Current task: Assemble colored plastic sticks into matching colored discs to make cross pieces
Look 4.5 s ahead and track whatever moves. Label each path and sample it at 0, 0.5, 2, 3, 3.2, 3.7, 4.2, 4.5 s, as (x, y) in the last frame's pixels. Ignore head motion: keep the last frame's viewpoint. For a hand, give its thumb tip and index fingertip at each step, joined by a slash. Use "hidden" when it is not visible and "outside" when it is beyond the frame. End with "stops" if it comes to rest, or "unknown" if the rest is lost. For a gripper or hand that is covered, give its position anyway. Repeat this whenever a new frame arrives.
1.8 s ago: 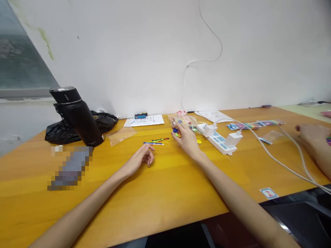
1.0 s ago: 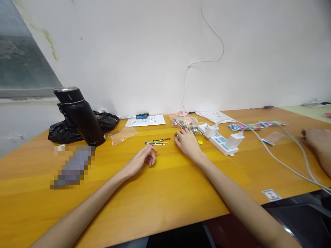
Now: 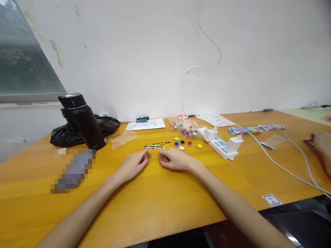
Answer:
right hand: (163, 163)/(162, 162) (163, 162)/(163, 163) (162, 162)/(161, 162) (162, 163)/(167, 164) (161, 163)/(168, 164) (160, 161)/(168, 165) (178, 141)/(182, 142) (177, 146)/(182, 148)

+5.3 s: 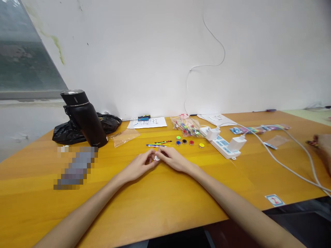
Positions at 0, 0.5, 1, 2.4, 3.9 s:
white plastic disc: (157, 158) (149, 146) (147, 146) (154, 147) (152, 147)
left hand: (159, 160)/(160, 159) (152, 148)/(151, 147) (150, 146)/(149, 145) (154, 148)/(154, 150) (155, 149)/(155, 147)
right hand: (155, 154)/(161, 159) (161, 152)/(157, 147) (162, 151)/(160, 149) (160, 147)/(158, 147) (157, 150)/(153, 151)

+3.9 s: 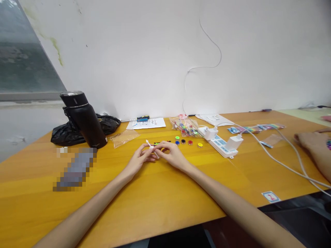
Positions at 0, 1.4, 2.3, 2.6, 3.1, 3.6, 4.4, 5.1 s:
white plastic disc: (152, 147) (152, 151) (150, 145) (157, 135) (146, 149) hidden hidden hidden
white plastic stick: (151, 146) (152, 152) (150, 147) (157, 136) (146, 150) (129, 146) hidden hidden
yellow plastic disc: (200, 145) (200, 145) (200, 145) (200, 145) (200, 145) (200, 145) (200, 145) (179, 149)
left hand: (154, 149)/(154, 147) (155, 150)/(154, 152) (150, 146)/(152, 146) (151, 146)/(153, 146) (150, 147)/(152, 149) (129, 148)/(129, 149) (130, 147)/(128, 143) (138, 146)/(136, 145)
right hand: (156, 150)/(152, 151) (158, 149)/(155, 150) (152, 160)/(150, 165) (157, 146)/(153, 153) (150, 163)/(149, 170) (156, 150)/(161, 163) (183, 140)/(184, 136) (193, 141)/(194, 137)

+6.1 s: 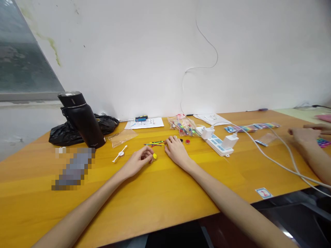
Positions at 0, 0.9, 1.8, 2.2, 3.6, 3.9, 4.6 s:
blue plastic disc: (175, 142) (175, 142) (175, 142) (175, 142) (175, 142) (175, 142) (165, 148)
yellow plastic disc: (155, 156) (147, 147) (147, 147) (129, 138) hidden hidden (118, 152)
yellow plastic stick: hidden (146, 146) (146, 147) (128, 137) hidden hidden (117, 153)
left hand: (154, 155)/(154, 156) (148, 147)/(147, 145) (150, 147)/(148, 144) (130, 136)/(132, 136) (121, 145)/(119, 146) (122, 141)/(120, 142) unknown
right hand: (166, 145)/(166, 145) (154, 149)/(156, 151) (153, 153)/(154, 155) (153, 150)/(154, 155) unknown

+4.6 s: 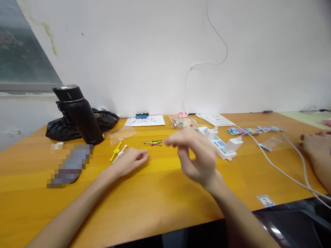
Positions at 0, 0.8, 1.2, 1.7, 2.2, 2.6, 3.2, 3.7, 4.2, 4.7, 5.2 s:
blue plastic disc: (165, 149) (152, 155) (152, 152) (153, 154) (154, 156) (149, 150) (149, 150) (148, 150) (147, 153) (149, 147) (142, 142)
blue plastic stick: (152, 143) (152, 143) hidden hidden hidden (147, 146) (147, 149) (147, 150) (146, 152) (149, 149) (142, 143)
right hand: (174, 139)/(163, 139) (154, 157)/(153, 154) (160, 147)/(157, 146) (160, 147)/(158, 145) (161, 145)/(161, 146) (156, 149)/(155, 147) (153, 152)/(154, 150) (153, 154)/(152, 152) (152, 155)/(153, 159) (150, 161)/(152, 164) (152, 160)/(150, 162)

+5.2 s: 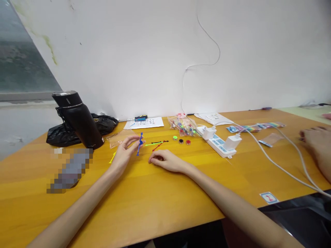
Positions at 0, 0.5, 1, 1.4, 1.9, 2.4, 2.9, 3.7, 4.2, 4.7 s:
blue plastic disc: (141, 143) hidden hidden hidden hidden (122, 148) stops
blue plastic stick: (140, 144) (126, 141) (127, 144) (126, 144) (120, 150) stops
green plastic disc: (175, 137) (175, 137) (175, 137) (175, 137) (175, 137) (152, 155) stops
left hand: (140, 141)/(140, 138) (131, 142)/(129, 139) (126, 145)/(126, 143) (127, 144)/(127, 144) (130, 143)/(133, 142) (154, 159)/(155, 151) (154, 158)/(154, 156) stops
right hand: (152, 161)/(149, 163) (152, 161)/(149, 163) (153, 161)/(149, 164) (154, 160)/(150, 162) (173, 143)/(171, 140) (154, 153)/(152, 152) (162, 148)/(159, 145) (164, 147)/(159, 145) stops

